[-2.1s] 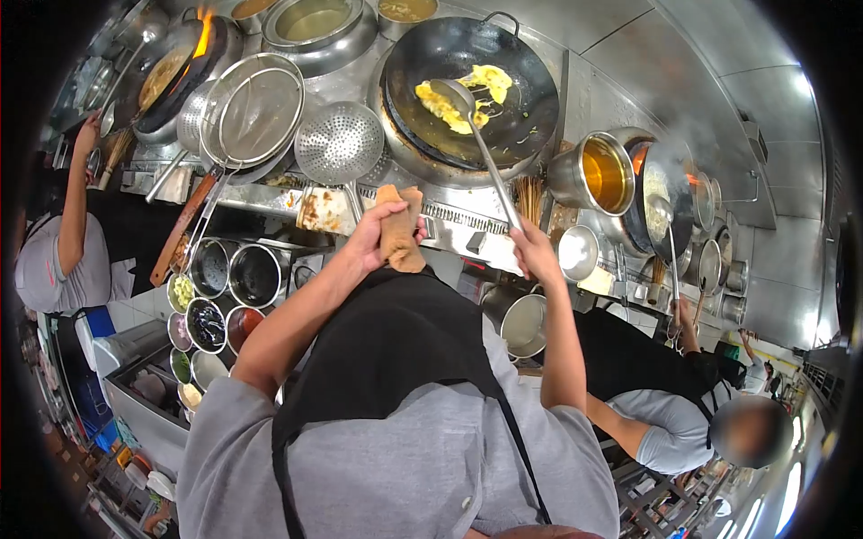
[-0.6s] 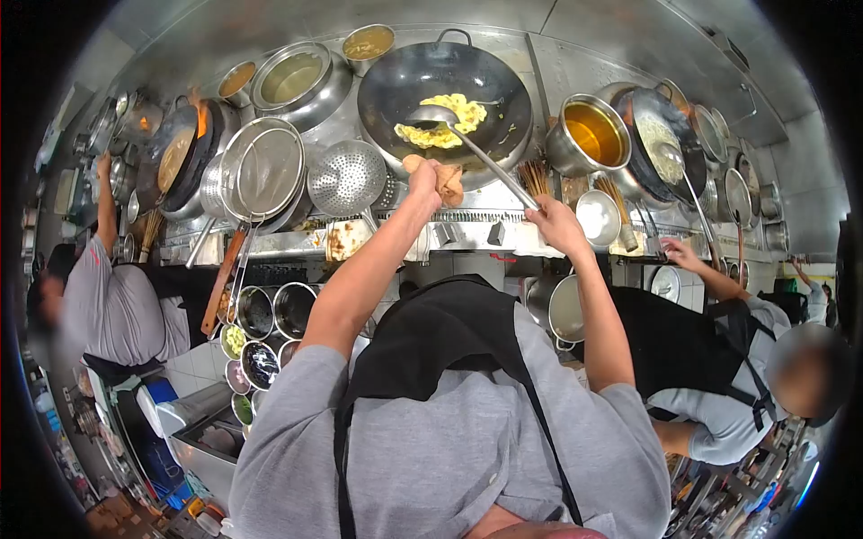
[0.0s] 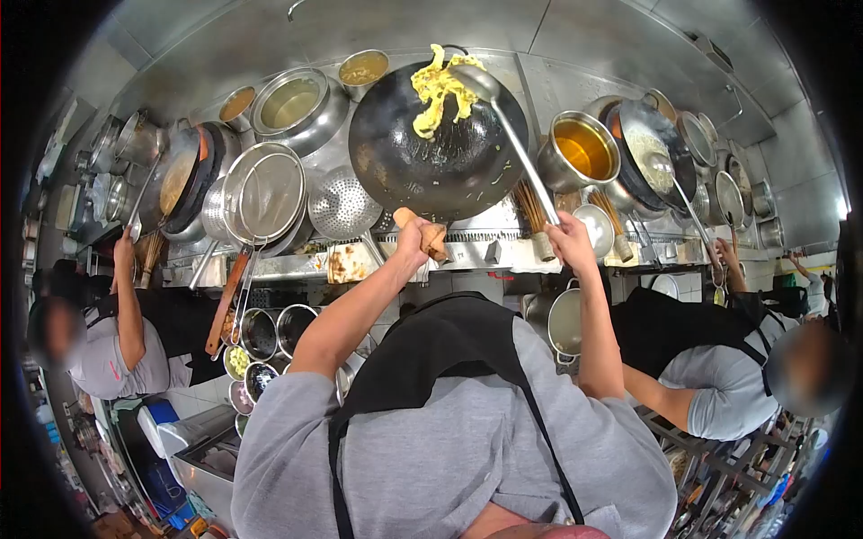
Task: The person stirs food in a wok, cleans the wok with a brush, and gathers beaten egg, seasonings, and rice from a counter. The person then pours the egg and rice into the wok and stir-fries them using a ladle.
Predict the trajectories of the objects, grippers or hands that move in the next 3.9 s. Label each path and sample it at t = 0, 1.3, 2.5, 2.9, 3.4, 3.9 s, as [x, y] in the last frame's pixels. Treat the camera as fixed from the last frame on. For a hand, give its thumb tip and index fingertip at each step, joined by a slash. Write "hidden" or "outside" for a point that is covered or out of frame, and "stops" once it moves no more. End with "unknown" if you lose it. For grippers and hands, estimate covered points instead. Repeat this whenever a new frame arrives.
black wok: [438, 140] [437, 119] [437, 121] [439, 130] [443, 132] [439, 121]
long metal ladle with wooden grip: [515, 143] [468, 178] [504, 184] [502, 189] [495, 147] [497, 156]
folded orange cloth: [426, 234] [442, 222] [444, 187] [440, 199] [433, 231] [441, 189]
left hand: [426, 219]/[431, 220] [420, 202]/[433, 197] [428, 170]/[426, 185] [440, 184]/[439, 186] [434, 218]/[436, 215] [434, 177]/[437, 177]
right hand: [547, 227]/[546, 224] [454, 229]/[464, 216] [565, 243]/[563, 225] [563, 243]/[562, 226] [533, 222]/[535, 210] [499, 212]/[500, 209]

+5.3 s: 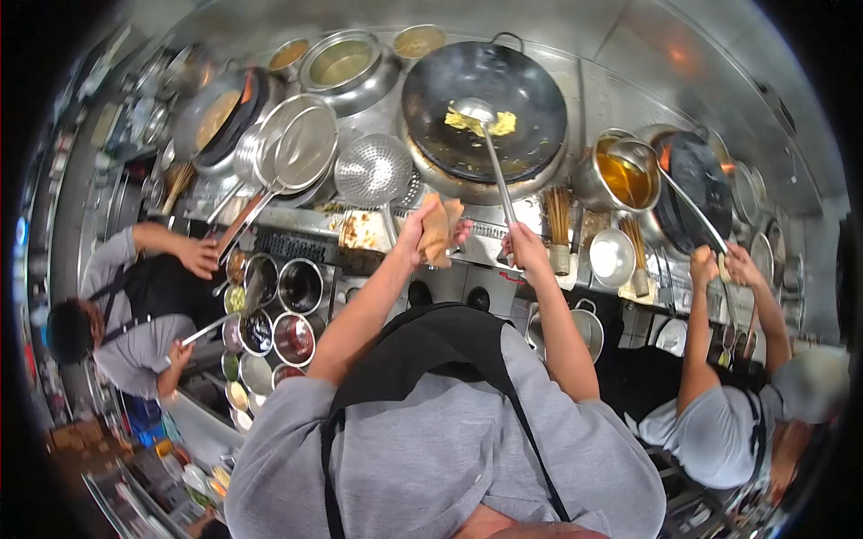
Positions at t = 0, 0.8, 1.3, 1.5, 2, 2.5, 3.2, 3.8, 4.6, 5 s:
long metal ladle with wooden grip: [496, 170] [507, 192] [507, 192] [507, 192] [511, 185] [545, 165] [530, 157] [509, 122] [532, 109] [513, 107]
folded orange cloth: [438, 229] [380, 469] [364, 501] [383, 477] [384, 403] [385, 112] [405, 145] [375, 385] [346, 435] [434, 209]
steel rice bowl: hidden [340, 526] [332, 521] [338, 475] [364, 365] [427, 76] [395, 76] [328, 369] [377, 536] hidden
left hand: [439, 198]/[461, 207] [363, 468]/[369, 463] [351, 509]/[353, 501] [366, 476]/[368, 465] [366, 384]/[367, 365] [409, 115]/[382, 97] [400, 124]/[379, 113] [356, 374]/[360, 370] [329, 429]/[332, 424] [439, 227]/[430, 206]
right hand: [511, 227]/[504, 231] [487, 311]/[489, 307] [439, 352]/[439, 349] [481, 308]/[472, 311] [518, 248]/[520, 247] [532, 236]/[534, 228] [570, 210]/[573, 187] [593, 100]/[569, 111] [609, 62]/[598, 82] [610, 50]/[585, 71]

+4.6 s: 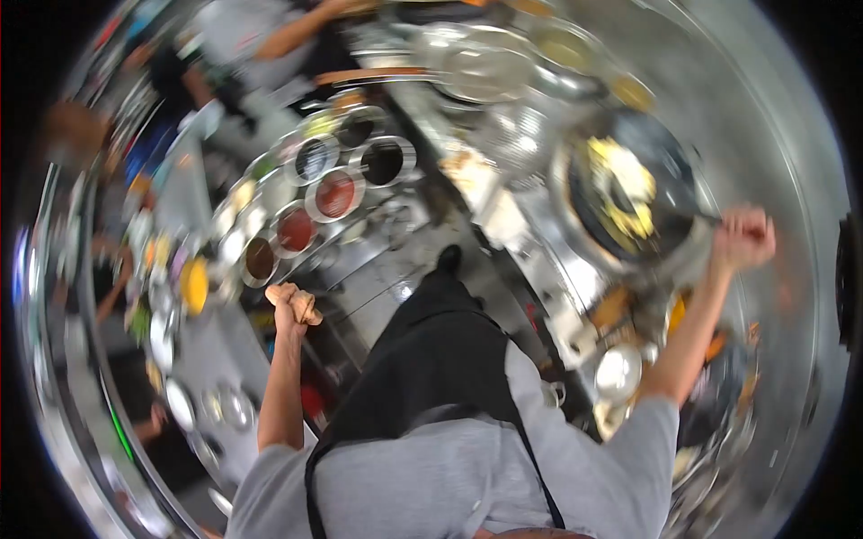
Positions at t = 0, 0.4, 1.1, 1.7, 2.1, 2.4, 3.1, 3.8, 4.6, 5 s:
black wok: [631, 185] [631, 185] [631, 185] [633, 177] [629, 179] [619, 181] [640, 169] [646, 145] [646, 145] [641, 166]
long metal ladle with wooden grip: [681, 210] [674, 195] [670, 178] [665, 180] [663, 202] [668, 192] [714, 205] [674, 178] [685, 235] [655, 174]
folded orange cloth: [298, 305] [556, 203] [579, 193] [580, 216] [564, 224] [543, 236] [579, 208] [520, 183] [514, 194] [583, 218]
left hand: [290, 286]/[297, 285] [548, 219]/[554, 199] [572, 204]/[587, 185] [594, 200]/[593, 210] [572, 212]/[571, 220] [564, 220]/[565, 235] [594, 198]/[593, 206] [537, 173]/[544, 185] [532, 186]/[535, 190] [597, 208]/[595, 217]
right hand: [763, 229]/[745, 233] [773, 220]/[748, 217] [729, 182]/[709, 193] [727, 185]/[707, 186] [750, 194]/[725, 200] [763, 165]/[743, 174] [836, 288]/[804, 265] [760, 176]/[736, 180] [756, 263]/[736, 267] [705, 181]/[687, 185]

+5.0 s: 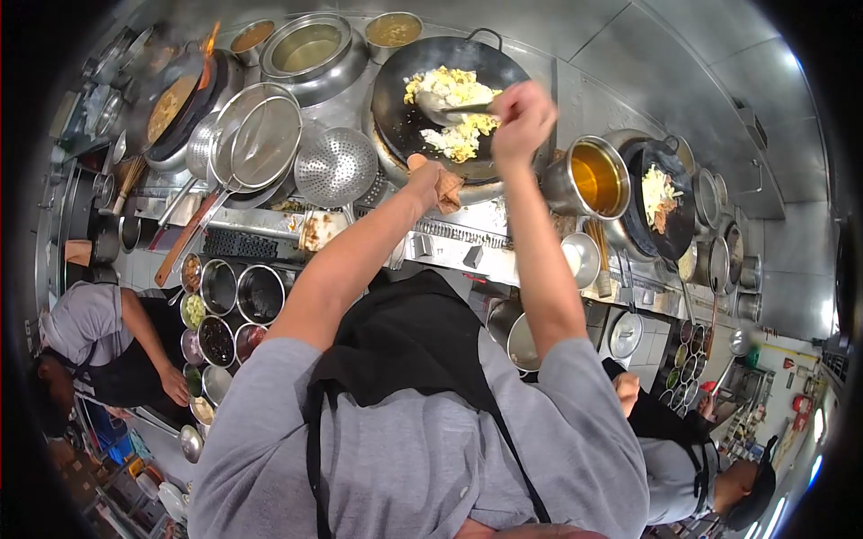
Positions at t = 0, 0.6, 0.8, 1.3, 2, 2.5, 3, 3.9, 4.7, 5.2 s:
black wok: [453, 109] [452, 129] [448, 145] [450, 119] [451, 107] [451, 107] [451, 107] [450, 125] [451, 128] [458, 111]
long metal ladle with wooden grip: [472, 109] [491, 114] [500, 119] [515, 119] [473, 88] [506, 110] [538, 139] [499, 150] [513, 107] [471, 122]
folded orange cloth: [441, 185] [418, 235] [434, 243] [426, 206] [409, 208] [441, 177] [386, 224] [438, 210] [413, 227] [413, 209]
left hand: [445, 167]/[450, 173] [422, 225]/[425, 225] [436, 220]/[439, 222] [427, 195]/[428, 192] [426, 204]/[428, 191] [436, 190]/[431, 176] [397, 208]/[394, 193] [437, 188]/[443, 190] [419, 211]/[422, 210] [408, 170]/[430, 186]
right hand: [528, 93]/[512, 110] [551, 113]/[537, 131] [590, 35]/[572, 62] [671, 69]/[630, 90] [558, 100]/[532, 108] [606, 98]/[582, 110] [629, 121]/[629, 148] [548, 96]/[553, 106] [604, 61]/[601, 85] [534, 114]/[518, 127]

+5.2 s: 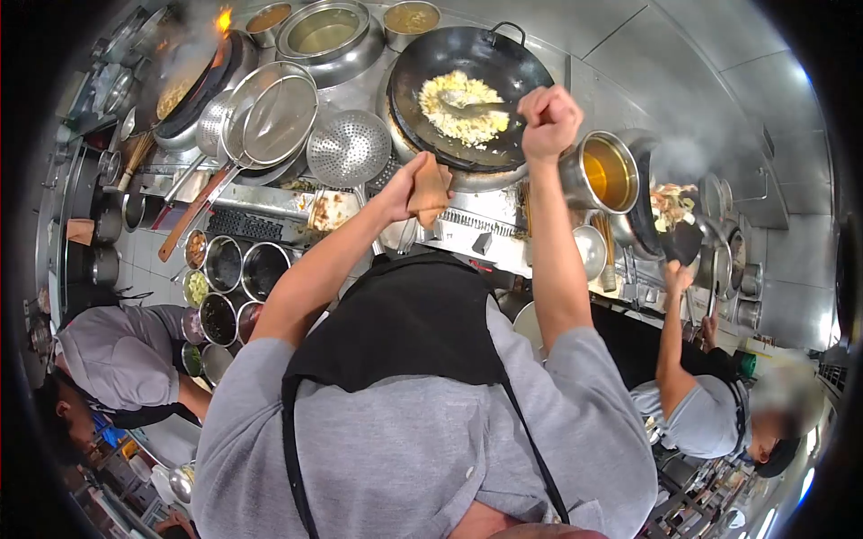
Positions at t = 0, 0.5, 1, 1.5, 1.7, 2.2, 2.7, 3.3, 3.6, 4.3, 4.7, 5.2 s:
long metal ladle with wooden grip: [494, 106] [504, 124] [483, 137] [483, 137] [488, 134] [511, 141] [496, 165] [496, 165] [503, 107] [498, 85] [496, 104] [534, 114]
folded orange cloth: [429, 190] [418, 190] [474, 176] [446, 213] [439, 216] [404, 222] [434, 255] [492, 266] [495, 236] [464, 215] [429, 186] [465, 194]
left hand: [426, 151]/[447, 169] [424, 169]/[432, 164] [462, 140]/[475, 145] [464, 198]/[468, 194] [458, 195]/[462, 195] [424, 206]/[416, 189] [456, 245]/[429, 223] [486, 286]/[499, 257] [485, 257]/[499, 224] [461, 239]/[470, 210] [432, 153]/[439, 166] [466, 172]/[466, 177]
right hand: [558, 101]/[541, 113] [533, 167]/[537, 160] [481, 199]/[499, 191] [516, 202]/[530, 197] [498, 199]/[498, 201] [526, 209]/[519, 205] [480, 283]/[483, 286] [546, 224]/[518, 222] [533, 106]/[534, 105] [543, 73]/[539, 89] [582, 109]/[555, 120] [629, 86]/[609, 102]

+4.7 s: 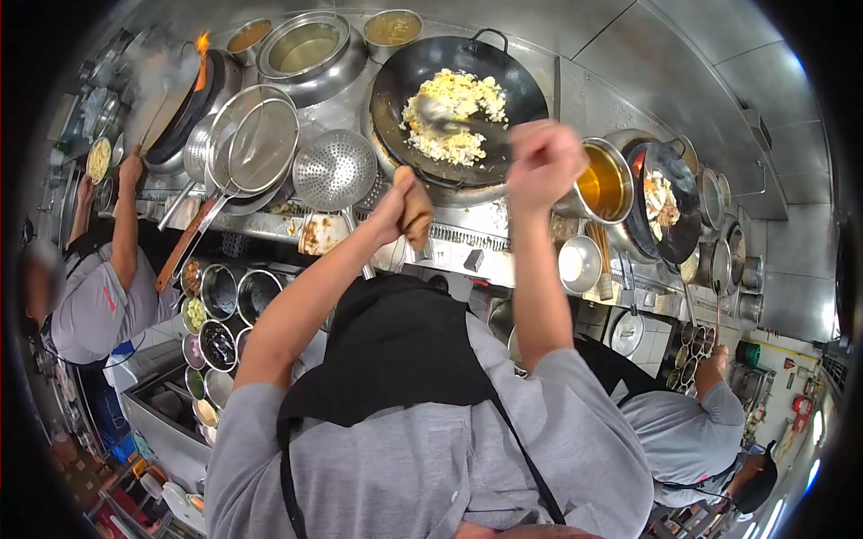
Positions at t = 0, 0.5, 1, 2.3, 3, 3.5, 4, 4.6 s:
black wok: [460, 112] [453, 124] [449, 146] [450, 119] [450, 119] [458, 114] [454, 132] [458, 115]
long metal ladle with wooden grip: [475, 127] [517, 134] [504, 125] [472, 118] [500, 115] [452, 127] [526, 150] [492, 70]
folded orange cloth: [414, 210] [451, 217] [432, 252] [450, 184] [427, 198] [437, 189] [442, 221] [422, 213]
left hand: [415, 177]/[423, 188] [451, 194]/[451, 198] [431, 227]/[439, 229] [445, 198]/[445, 171] [431, 211]/[427, 182] [443, 163]/[450, 173] [439, 196]/[447, 199] [425, 204]/[429, 205]
right hand: [564, 135]/[535, 148] [617, 102]/[595, 122] [582, 50]/[575, 82] [532, 98]/[519, 112] [546, 80]/[538, 93] [475, 116]/[472, 126] [610, 97]/[609, 116] [542, 19]/[547, 33]

